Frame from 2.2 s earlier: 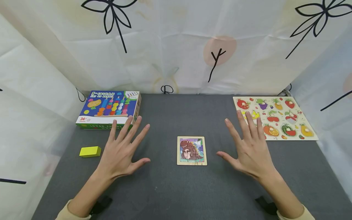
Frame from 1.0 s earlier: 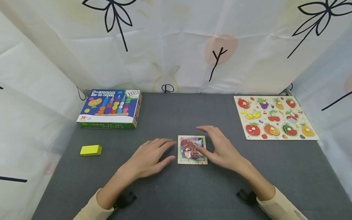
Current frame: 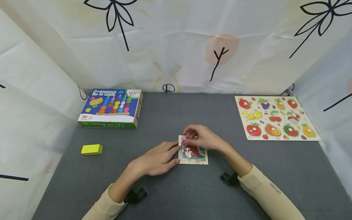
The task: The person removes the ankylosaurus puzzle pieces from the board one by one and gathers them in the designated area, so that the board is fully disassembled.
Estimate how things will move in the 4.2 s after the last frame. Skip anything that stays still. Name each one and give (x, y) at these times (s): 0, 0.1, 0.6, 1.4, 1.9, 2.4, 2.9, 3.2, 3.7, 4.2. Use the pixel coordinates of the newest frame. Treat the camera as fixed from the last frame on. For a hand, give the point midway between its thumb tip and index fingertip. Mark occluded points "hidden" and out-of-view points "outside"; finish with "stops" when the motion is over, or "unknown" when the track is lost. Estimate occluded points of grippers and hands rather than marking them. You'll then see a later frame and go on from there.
purple and red dinosaur-tail corner puzzle piece: (185, 141) (185, 141) (185, 141) (185, 140) (185, 141) (192, 139) (208, 134) (212, 136) stops
right hand: (183, 140) (183, 140) (183, 142) (184, 142) (184, 141) (192, 138) (208, 134) (213, 135) stops

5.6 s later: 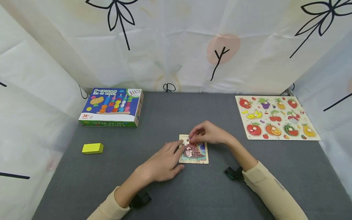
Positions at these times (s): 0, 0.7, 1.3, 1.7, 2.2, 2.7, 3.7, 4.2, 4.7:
purple and brown edge puzzle piece: (193, 141) (192, 140) (192, 139) (192, 140) (201, 139) (217, 137) (222, 135) (222, 135) hidden
left hand: (185, 157) (191, 162) (191, 162) unknown
right hand: (190, 140) (189, 142) (189, 139) (191, 139) (202, 138) (216, 137) (222, 134) (223, 134) (218, 135)

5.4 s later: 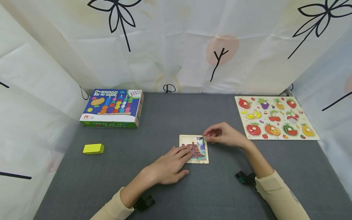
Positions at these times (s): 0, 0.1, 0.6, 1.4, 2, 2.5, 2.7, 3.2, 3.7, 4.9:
purple, white and green corner puzzle piece: (201, 141) (201, 141) (200, 141) (200, 141) (200, 140) (201, 140) (201, 140) (204, 141) (220, 137) (233, 136)
right hand: (205, 140) (203, 140) (199, 143) (199, 144) (198, 141) (200, 141) (200, 141) (204, 140) (220, 136) (232, 134)

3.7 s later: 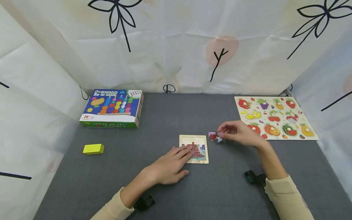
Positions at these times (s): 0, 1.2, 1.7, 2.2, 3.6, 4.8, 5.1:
purple, white and green corner puzzle piece: (220, 137) (233, 136) (232, 136) hidden (232, 136) stops
right hand: (219, 136) (232, 134) (231, 133) (219, 137) (183, 147) (184, 147) (190, 145)

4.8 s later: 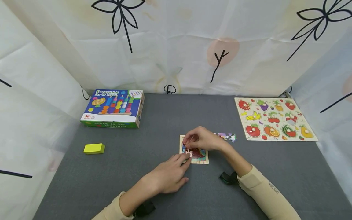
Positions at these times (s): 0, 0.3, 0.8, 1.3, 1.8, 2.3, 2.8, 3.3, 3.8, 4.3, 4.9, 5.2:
blue and brown dinosaur-face puzzle piece: (186, 147) (191, 146) (207, 146) (215, 146) stops
right hand: (185, 147) (190, 145) (205, 144) (214, 145) (213, 146) (212, 146) (214, 143) (206, 145) (195, 147) stops

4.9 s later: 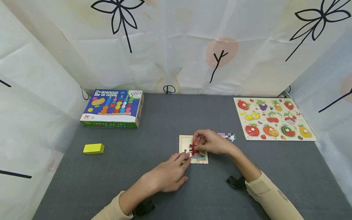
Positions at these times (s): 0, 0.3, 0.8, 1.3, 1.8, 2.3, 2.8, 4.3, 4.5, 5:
reddish-brown dinosaur-body puzzle piece: (194, 149) (194, 148) (203, 149) (217, 148) (224, 146) (224, 147) (224, 147) hidden hidden hidden
right hand: (193, 147) (194, 147) (204, 147) (218, 146) (225, 145) (224, 145) (225, 144) (199, 148) stops

